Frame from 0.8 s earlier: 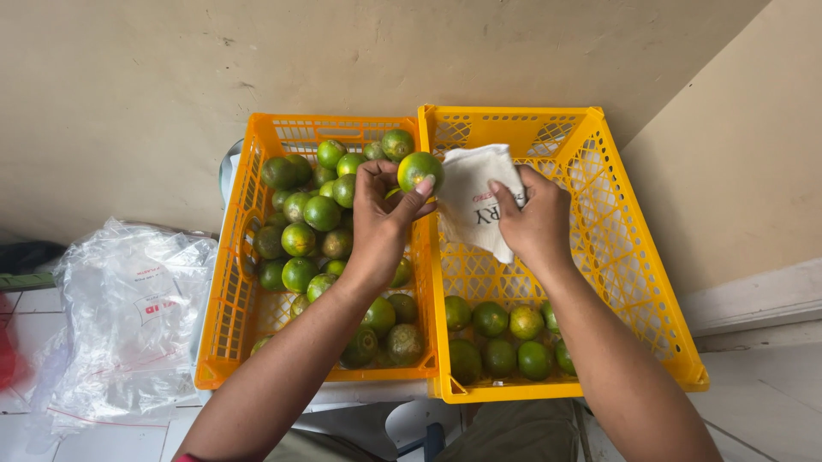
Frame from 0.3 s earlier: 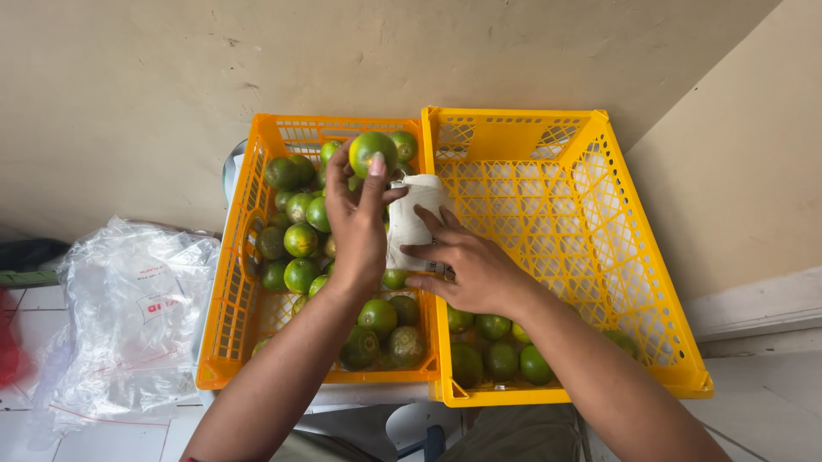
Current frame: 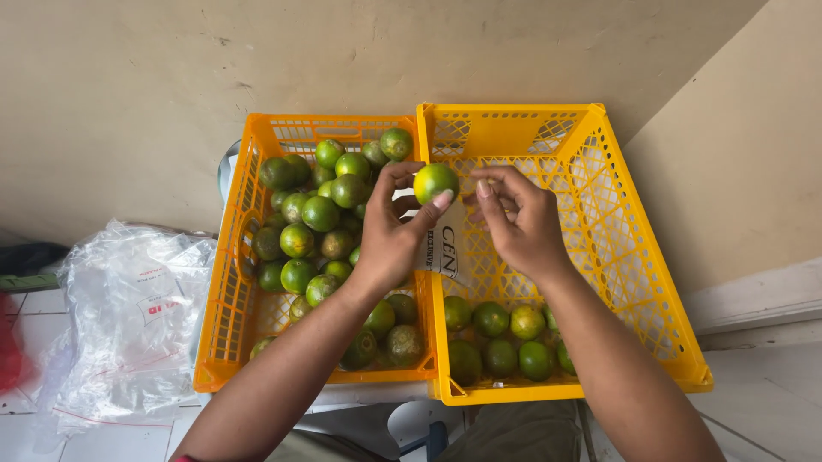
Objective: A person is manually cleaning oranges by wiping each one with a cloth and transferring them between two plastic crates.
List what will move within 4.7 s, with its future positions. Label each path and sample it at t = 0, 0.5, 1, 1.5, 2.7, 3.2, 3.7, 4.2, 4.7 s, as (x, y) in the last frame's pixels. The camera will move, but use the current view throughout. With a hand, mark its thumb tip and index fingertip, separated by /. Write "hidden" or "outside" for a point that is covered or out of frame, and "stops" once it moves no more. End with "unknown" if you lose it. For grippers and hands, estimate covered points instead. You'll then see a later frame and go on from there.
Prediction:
green orange with yellow patch: (435, 185) (480, 215) (537, 246) (597, 304) (599, 314) stops
white printed cloth: (439, 244) (439, 244) (439, 244) (439, 244) (439, 244) (439, 244) (404, 215) (447, 205) (465, 204)
green orange: (322, 290) (322, 290) (322, 290) (322, 290) (322, 290) (322, 290) (350, 261) (382, 228) (420, 187)
left hand: (445, 198)/(421, 166) (488, 244)/(461, 205) (501, 277)/(500, 238) (524, 334)/(528, 299) (525, 320)/(524, 295) (475, 235)/(486, 199) (351, 284)/(329, 260) (347, 299)/(327, 270) (410, 174)/(402, 167)
right hand: (480, 187)/(470, 179) (478, 217)/(475, 194) (530, 249)/(519, 231) (588, 302)/(586, 291) (580, 295)/(577, 300) (496, 248)/(488, 226) (431, 252)/(419, 217) (455, 178)/(467, 170) (464, 161)/(468, 174)

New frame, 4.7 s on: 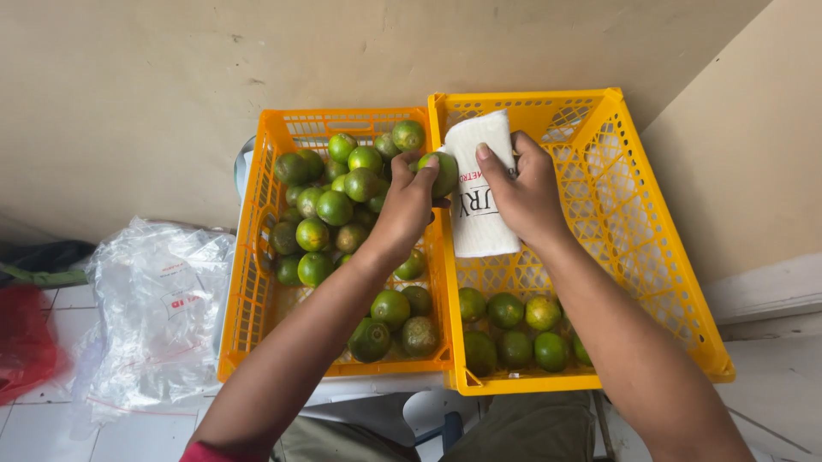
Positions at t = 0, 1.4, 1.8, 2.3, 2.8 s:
white printed cloth: (482, 184) (470, 182) (465, 181) (457, 171) (446, 163)
green orange: (438, 173) (461, 163) (459, 160) (450, 156) (442, 156)
left hand: (428, 161)/(420, 155) (456, 177)/(457, 140) (456, 175)/(450, 146) (440, 166)/(445, 144) (435, 166)/(440, 142)
right hand: (481, 147)/(485, 160) (501, 152)/(470, 123) (489, 154)/(468, 123) (458, 170)/(455, 123) (452, 175)/(447, 128)

